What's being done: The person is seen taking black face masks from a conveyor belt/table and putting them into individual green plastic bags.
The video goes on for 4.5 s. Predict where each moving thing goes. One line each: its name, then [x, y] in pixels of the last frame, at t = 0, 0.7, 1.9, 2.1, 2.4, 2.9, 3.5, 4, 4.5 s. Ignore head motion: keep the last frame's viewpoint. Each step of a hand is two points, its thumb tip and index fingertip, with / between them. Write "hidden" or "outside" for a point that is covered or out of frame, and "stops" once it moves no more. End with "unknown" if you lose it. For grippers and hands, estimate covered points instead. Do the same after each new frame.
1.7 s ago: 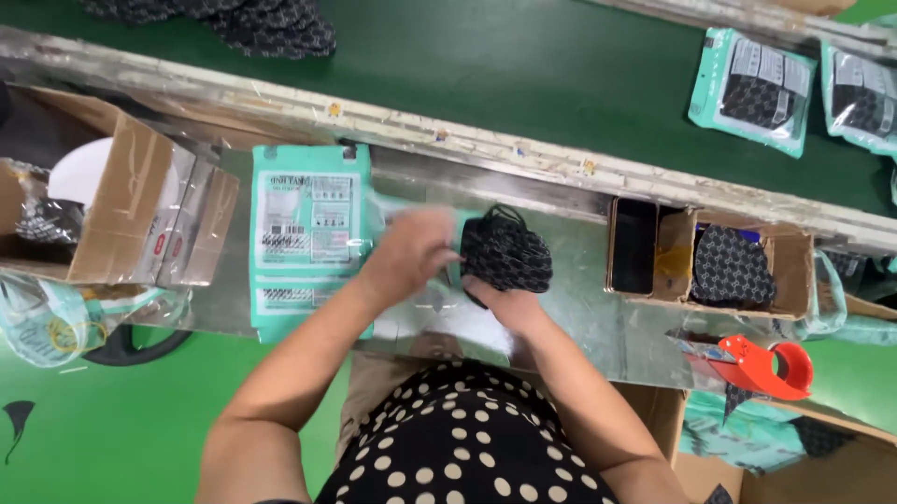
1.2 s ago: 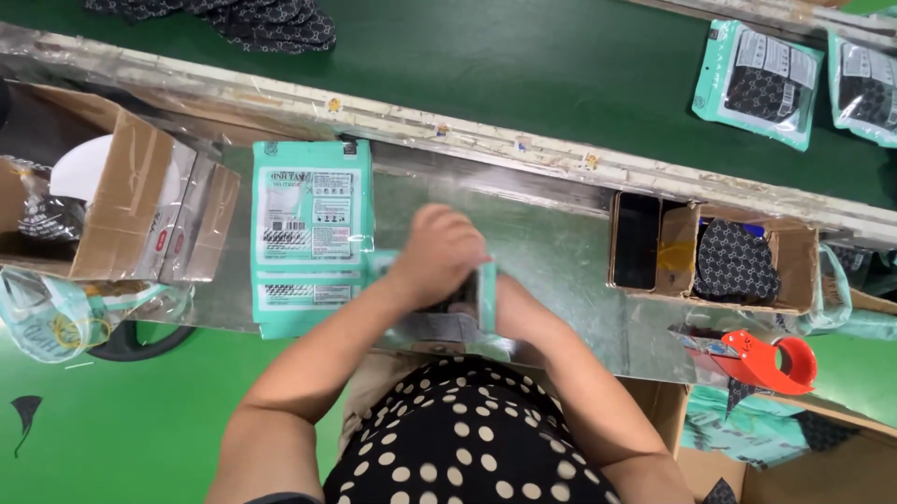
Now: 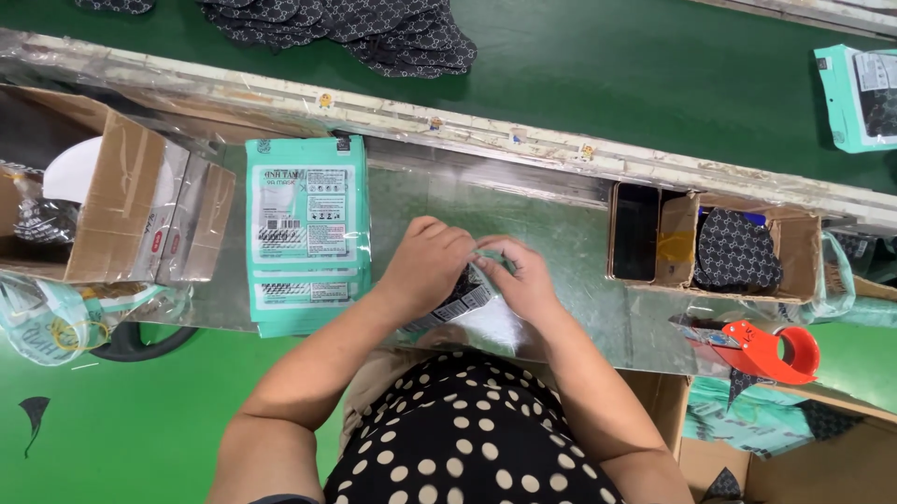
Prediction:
stack of black face masks: [457, 291] [452, 261] [736, 109] stops
green plastic bag: [451, 294] [455, 261] [740, 95] stops
stack of black face masks: [412, 41] [412, 41] [490, 244] [499, 246] [484, 262] [497, 248] [507, 227] [449, 253] [434, 275]
green plastic bag: [306, 204] [306, 204] [306, 204] [306, 204] [306, 204] [302, 209] [389, 216] [414, 279] [441, 272]
left hand: [469, 257]/[469, 249] [461, 225]/[456, 216] [480, 274]/[464, 195] [471, 287]/[469, 196] [450, 260]/[469, 233] [316, 171]/[303, 168] [430, 258]/[450, 245] [445, 225]/[443, 225] [455, 240]/[444, 233]
right hand: [481, 264]/[478, 251] [499, 263]/[510, 261] [474, 283]/[515, 213] [480, 276]/[532, 203] [480, 269]/[500, 225] [484, 263]/[483, 245] [482, 253]/[485, 240] [463, 283]/[461, 276] [484, 265]/[488, 243]

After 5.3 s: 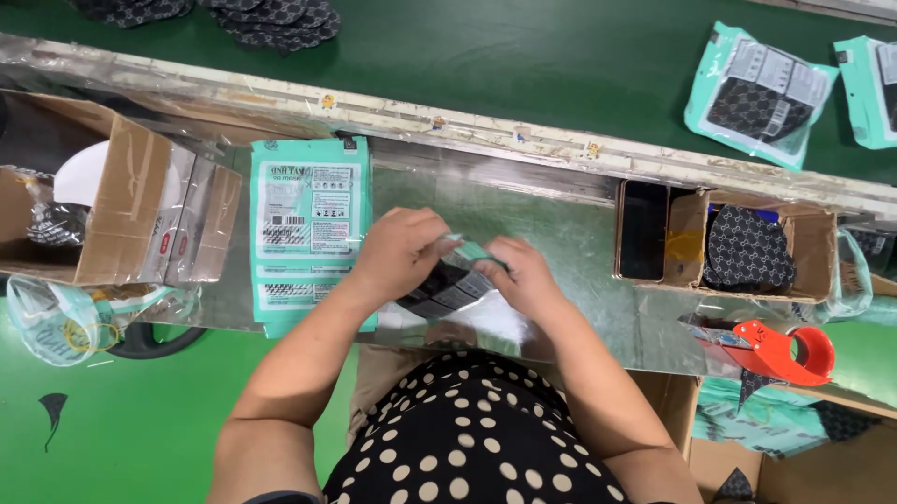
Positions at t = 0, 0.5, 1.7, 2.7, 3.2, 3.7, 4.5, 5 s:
stack of black face masks: [442, 284] [747, 84] stops
green plastic bag: [448, 277] [739, 69] stops
stack of black face masks: [278, 22] [278, 22] [510, 267] [484, 271] [478, 261] [489, 263] [510, 234] [461, 292]
green plastic bag: [310, 204] [310, 204] [310, 204] [310, 204] [310, 204] [308, 212] [395, 231] [416, 300]
left hand: [447, 246]/[445, 237] [411, 79]/[389, 29] [436, 156]/[417, 153] [459, 275]/[463, 221] [454, 254]/[458, 225] [339, 177]/[339, 159] [424, 263]/[438, 253] [458, 240]/[454, 234]
right hand: [479, 267]/[488, 262] [541, 235]/[536, 229] [511, 288]/[515, 276] [486, 291]/[505, 241] [473, 273]/[487, 236] [490, 285]/[479, 268] [487, 253]/[490, 241] [456, 302]/[452, 280]

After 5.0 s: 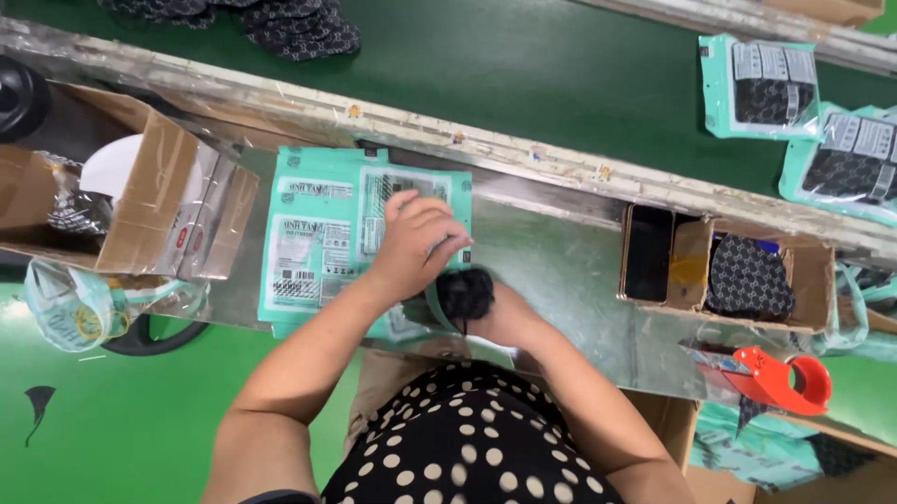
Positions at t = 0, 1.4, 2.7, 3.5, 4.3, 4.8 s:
stack of black face masks: [462, 294] [459, 314] [785, 142] stops
green plastic bag: [421, 297] [463, 304] [786, 133] stops
stack of black face masks: [301, 28] [301, 28] [301, 28] [415, 26] [521, 268] [487, 262]
green plastic bag: [413, 210] [413, 210] [337, 234] [298, 232] stops
left hand: [462, 242]/[459, 236] [481, 277]/[477, 266] [332, 195]/[311, 177] [459, 95]/[429, 15] [473, 286]/[497, 260] [463, 292]/[471, 224]
right hand: [455, 305]/[453, 284] [487, 282]/[486, 273] [531, 266]/[538, 257] [532, 265]/[538, 256] [513, 272]/[518, 244] [486, 299]/[539, 231]

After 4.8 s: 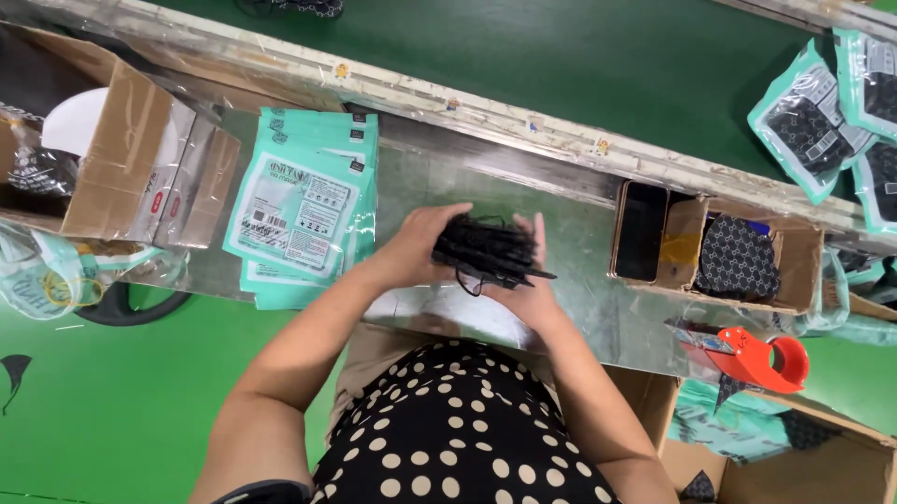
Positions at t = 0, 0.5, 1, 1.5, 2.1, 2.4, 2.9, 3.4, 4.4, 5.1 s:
stack of black face masks: [486, 252] [495, 258] [481, 260] [479, 283] [496, 270] [508, 250] [494, 254] [452, 301] [444, 292] [767, 91]
green plastic bag: [294, 213] [294, 213] [294, 213] [294, 213] [283, 219] [395, 217] [424, 262] [443, 299] [453, 287] [772, 80]
stack of black face masks: [294, 7] [294, 7] [294, 7] [294, 7] [294, 7] [294, 7] [294, 7] [294, 7] [294, 7] outside
left hand: [458, 280]/[470, 209] [462, 288]/[461, 209] [449, 286]/[440, 206] [435, 269]/[455, 232] [337, 182]/[320, 172] [419, 253]/[427, 242] [449, 240]/[445, 227] [469, 252]/[470, 251] [457, 251]/[452, 245] [458, 56]/outside
right hand: [480, 287]/[539, 220] [483, 282]/[522, 235] [475, 282]/[519, 228] [482, 280]/[493, 240] [497, 279]/[500, 258] [484, 275]/[486, 245] [470, 285]/[470, 269] [452, 301]/[445, 279] [473, 261]/[476, 256] [499, 254]/[507, 241]

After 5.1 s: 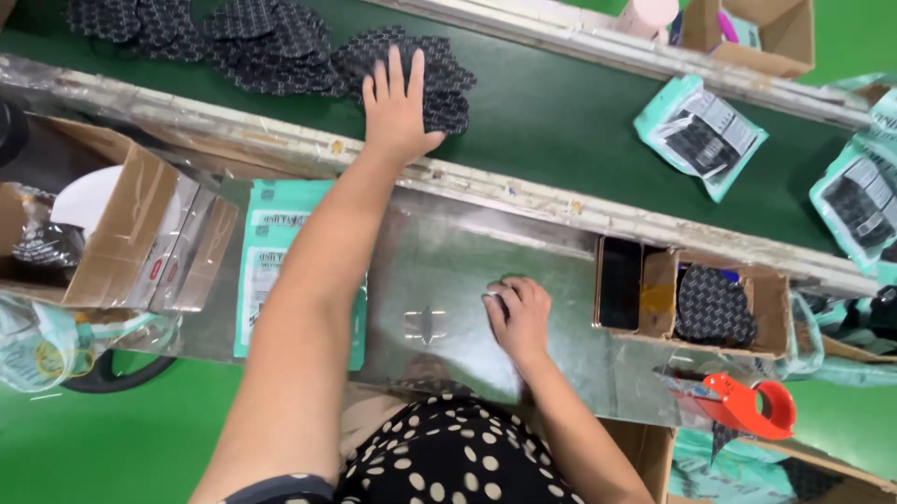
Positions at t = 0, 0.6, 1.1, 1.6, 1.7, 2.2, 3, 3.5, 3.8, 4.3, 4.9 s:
stack of black face masks: [409, 78] [485, 302] [458, 324] [489, 291] [491, 305] [497, 289] [436, 348] [435, 345] [436, 345] [433, 337] [725, 168]
green plastic bag: [273, 294] [273, 294] [273, 294] [297, 290] [295, 291] [380, 290] [423, 355] [436, 346] [441, 341] [440, 335] [721, 158]
stack of black face masks: [273, 49] [273, 49] [273, 49] [273, 49] [273, 49] [273, 49] [273, 49] [273, 49] [273, 49] [273, 49] [408, 84]
left hand: [439, 126]/[416, 50] [448, 323]/[447, 259] [440, 302]/[446, 278] [325, 246]/[312, 237] [327, 243]/[313, 239] [406, 321]/[422, 311] [453, 305]/[455, 303] [454, 310]/[455, 296] [456, 307]/[453, 296] [449, 290]/[438, 283] [440, 139]/[419, 70]
right hand: [486, 303]/[492, 290] [489, 302]/[509, 265] [467, 324]/[470, 290] [486, 323]/[484, 298] [485, 318]/[489, 295] [478, 305]/[478, 293] [440, 346]/[439, 332] [463, 314]/[462, 305] [464, 308]/[463, 300] [481, 315]/[489, 313] [531, 296]/[523, 288]

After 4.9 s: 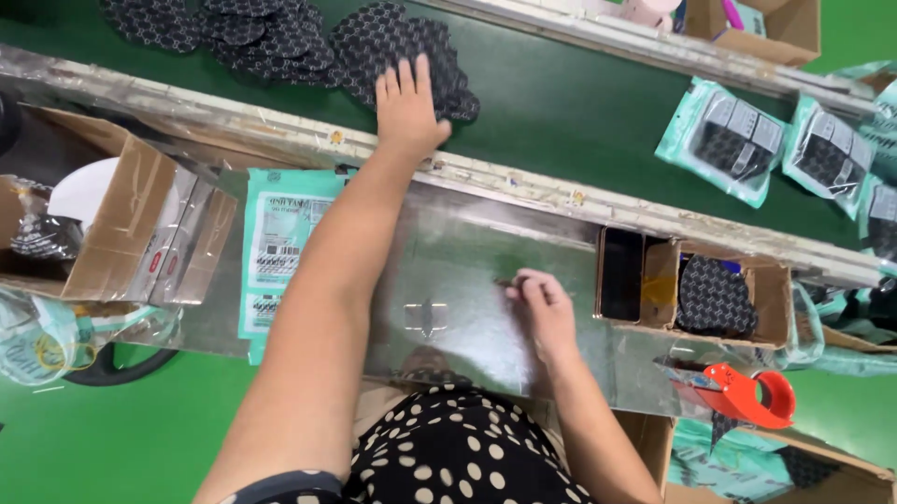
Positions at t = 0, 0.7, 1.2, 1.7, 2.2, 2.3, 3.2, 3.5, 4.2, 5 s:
stack of black face masks: [406, 63] [491, 268] [473, 311] [496, 286] [503, 262] [502, 263] [481, 303] [489, 284] [443, 322] [451, 333]
green plastic bag: [287, 235] [287, 235] [287, 235] [305, 239] [396, 266] [396, 264] [420, 336] [413, 314] [433, 329] [455, 331]
green plastic bag: hidden hidden hidden hidden [383, 201] [383, 201] [318, 216] [295, 228] stops
left hand: [443, 122]/[420, 51] [472, 309]/[459, 227] [423, 275]/[437, 250] [328, 198]/[319, 187] [433, 291]/[454, 280] [437, 292]/[461, 282] [288, 197]/[257, 182] [418, 265]/[414, 248] [459, 268]/[455, 265] [469, 297]/[462, 284]
right hand: [536, 282]/[528, 274] [480, 304]/[536, 239] [488, 299]/[494, 270] [493, 299]/[485, 280] [480, 282]/[481, 267] [477, 285]/[478, 270] [477, 338]/[473, 321] [476, 314]/[474, 303] [455, 330]/[453, 318] [476, 298]/[474, 286]

